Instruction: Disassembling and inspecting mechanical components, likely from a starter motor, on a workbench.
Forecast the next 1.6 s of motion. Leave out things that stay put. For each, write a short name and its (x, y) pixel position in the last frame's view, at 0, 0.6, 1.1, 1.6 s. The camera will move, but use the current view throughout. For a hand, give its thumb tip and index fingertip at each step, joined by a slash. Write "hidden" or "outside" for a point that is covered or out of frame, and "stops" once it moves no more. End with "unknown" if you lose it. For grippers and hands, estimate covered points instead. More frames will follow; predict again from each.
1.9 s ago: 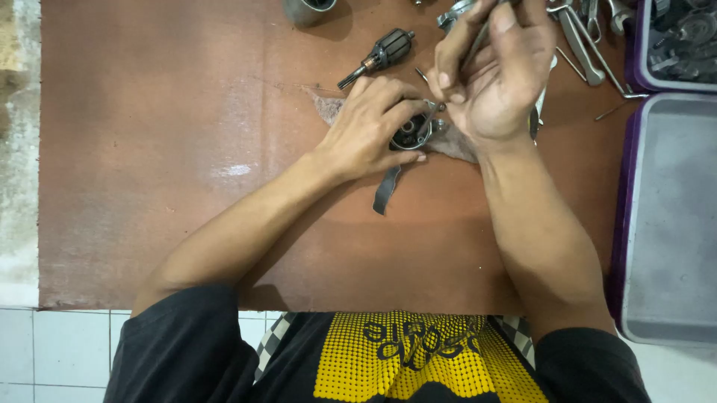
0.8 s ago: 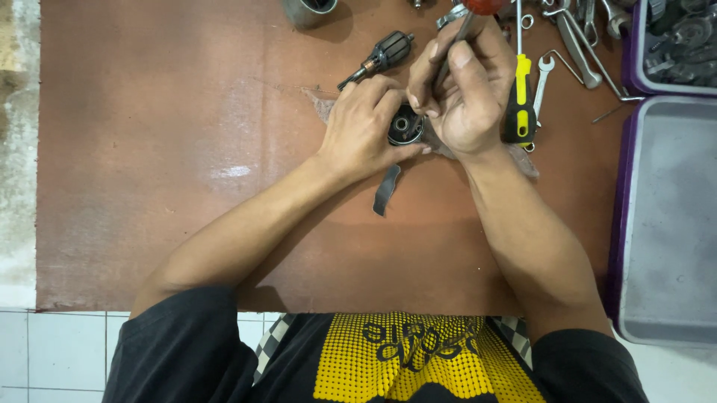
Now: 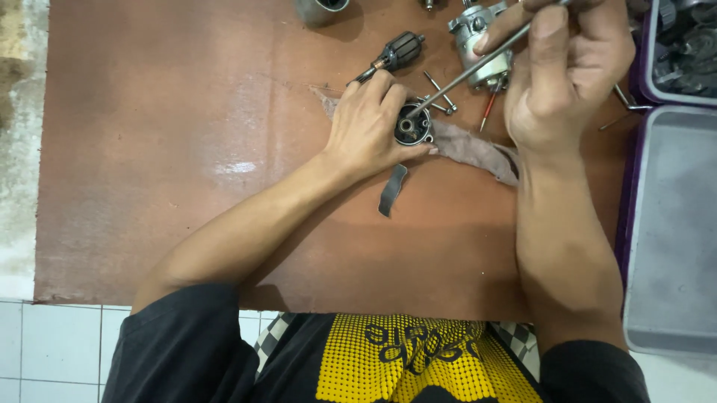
long screwdriver with red and black handle: (538, 22) (541, 57) (520, 70) (513, 46)
right hand: (545, 18)/outside (495, 77)/(500, 69) (476, 85)/(485, 72) (476, 71)/(481, 57)

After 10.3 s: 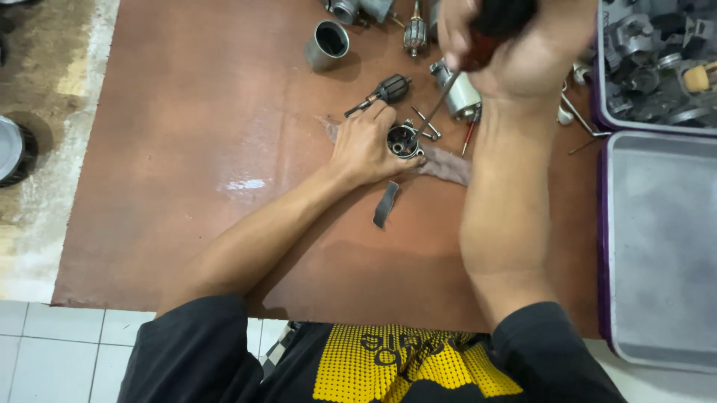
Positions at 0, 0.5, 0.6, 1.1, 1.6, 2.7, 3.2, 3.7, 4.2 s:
long screwdriver with red and black handle: hidden (462, 79) (463, 84) (471, 74) (467, 66) (486, 122) (501, 135) (487, 189) (477, 197)
round metal motor end cap with brush holder: (402, 141) (402, 134) (402, 136) (403, 136) (402, 132) (383, 120) (360, 99) (361, 98) (358, 105)
left hand: (415, 155)/(388, 129) (414, 150)/(388, 124) (415, 152)/(388, 125) (418, 152)/(388, 125) (416, 152)/(387, 126) (389, 116)/(378, 98) (364, 98)/(353, 76) (362, 96)/(362, 84) (359, 102)/(358, 96)

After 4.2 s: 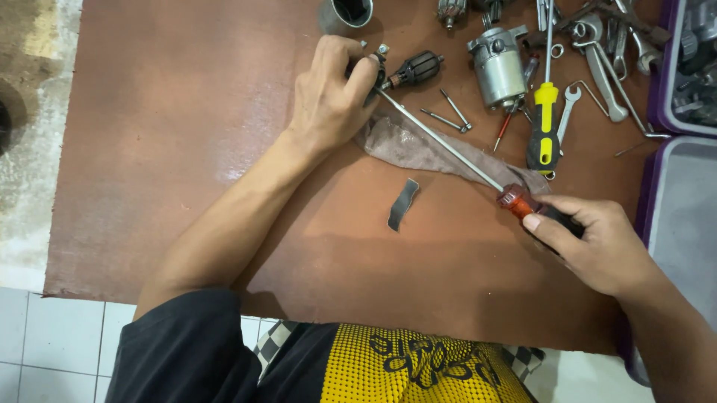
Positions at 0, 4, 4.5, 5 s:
long screwdriver with red and black handle: (496, 187) (520, 85) hidden hidden
round metal motor end cap with brush holder: (370, 74) (425, 132) (428, 127) (431, 120)
left hand: (371, 70)/(370, 64) (441, 140)/(412, 113) (443, 135)/(413, 107) (448, 133)/(416, 101)
right hand: (536, 226)/(529, 215) (672, 8)/(570, 49) unknown

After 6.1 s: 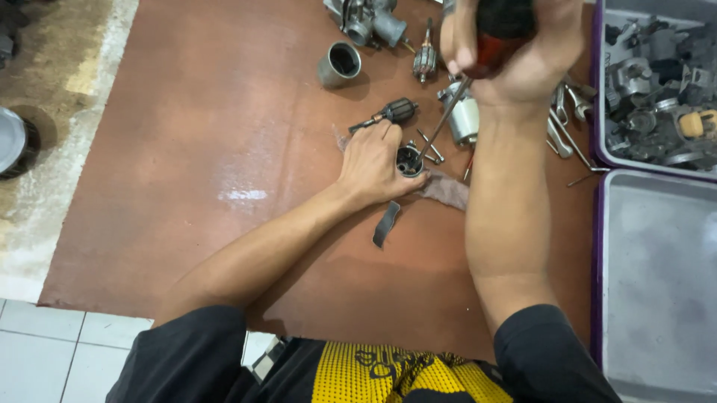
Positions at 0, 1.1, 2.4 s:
right hand: outside (567, 4)/outside (551, 15)/(485, 12)

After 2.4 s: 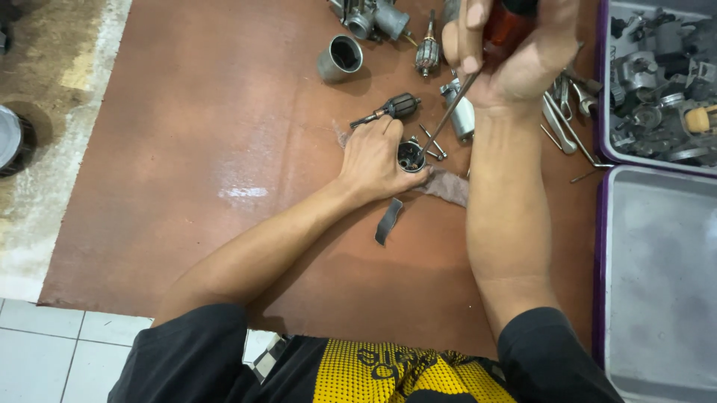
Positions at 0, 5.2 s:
round metal motor end cap with brush holder: (410, 156) (406, 172)
left hand: (425, 167)/(397, 139) (416, 186)/(407, 151)

